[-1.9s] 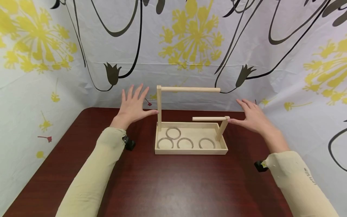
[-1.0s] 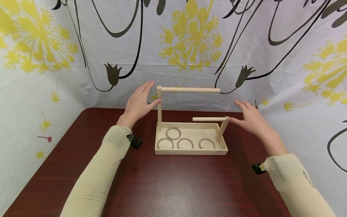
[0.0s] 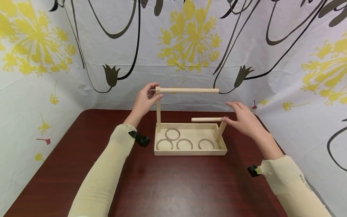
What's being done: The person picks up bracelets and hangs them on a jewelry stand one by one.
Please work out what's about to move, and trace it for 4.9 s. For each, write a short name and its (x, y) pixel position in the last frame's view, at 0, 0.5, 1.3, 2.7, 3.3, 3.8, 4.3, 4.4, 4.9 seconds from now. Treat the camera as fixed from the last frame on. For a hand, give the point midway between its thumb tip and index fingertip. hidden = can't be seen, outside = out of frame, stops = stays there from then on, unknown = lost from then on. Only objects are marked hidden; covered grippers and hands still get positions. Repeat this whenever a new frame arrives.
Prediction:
right hand: (227, 111) (222, 111) (215, 113) (198, 118) (189, 119) (180, 122) (173, 128) stops

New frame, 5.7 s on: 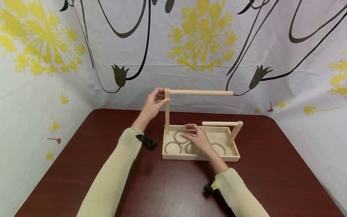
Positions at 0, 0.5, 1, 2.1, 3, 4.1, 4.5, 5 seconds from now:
translucent pale pink bracelet: (181, 137) (181, 137) (181, 137) (181, 137) (176, 133) (191, 117) (204, 111) (218, 107)
right hand: (187, 130) (188, 130) (183, 134) (184, 137) (179, 132) (194, 117) (208, 111) (221, 107)

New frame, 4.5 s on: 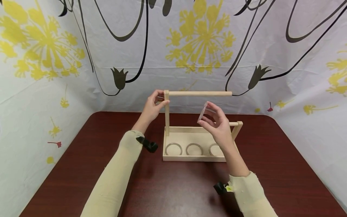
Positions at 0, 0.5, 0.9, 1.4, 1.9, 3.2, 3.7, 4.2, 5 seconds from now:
translucent pale pink bracelet: (203, 112) (217, 107) (224, 105) (230, 102) (231, 99) (223, 96) (217, 96) (209, 96) (201, 97)
right hand: (207, 112) (220, 107) (228, 105) (234, 102) (235, 99) (228, 97) (222, 97) (215, 99) (207, 99)

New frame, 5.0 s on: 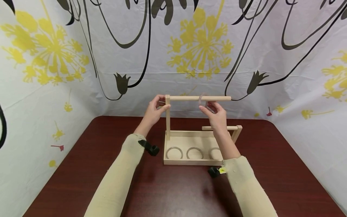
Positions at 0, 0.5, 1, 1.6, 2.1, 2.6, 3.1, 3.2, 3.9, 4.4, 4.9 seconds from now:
right hand: (207, 103) (206, 103) (206, 103) (211, 105) (213, 107) (210, 111) (202, 117) (200, 118) (188, 127) (183, 134) (180, 143)

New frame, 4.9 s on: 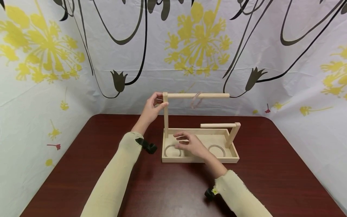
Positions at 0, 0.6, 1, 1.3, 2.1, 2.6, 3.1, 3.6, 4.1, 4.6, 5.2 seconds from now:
translucent pale pink bracelet: (172, 151) (172, 151) (172, 151) (172, 151) (174, 145) (173, 141) (173, 139) (176, 136) (182, 131) (190, 126) (198, 123)
right hand: (178, 141) (177, 149) (177, 150) (176, 149) (174, 144) (174, 140) (175, 139) (177, 136) (184, 131) (192, 126) (201, 123)

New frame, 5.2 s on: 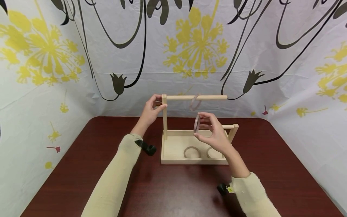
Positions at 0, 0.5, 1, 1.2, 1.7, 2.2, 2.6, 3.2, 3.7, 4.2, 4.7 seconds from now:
translucent pale pink bracelet: (197, 125) (202, 122) (208, 117) (213, 113) (222, 106) (221, 103) (221, 101) (215, 101) stops
right hand: (200, 124) (204, 122) (211, 116) (216, 112) (226, 106) (225, 101) (224, 99) (224, 100) (222, 102) (224, 102) (231, 105)

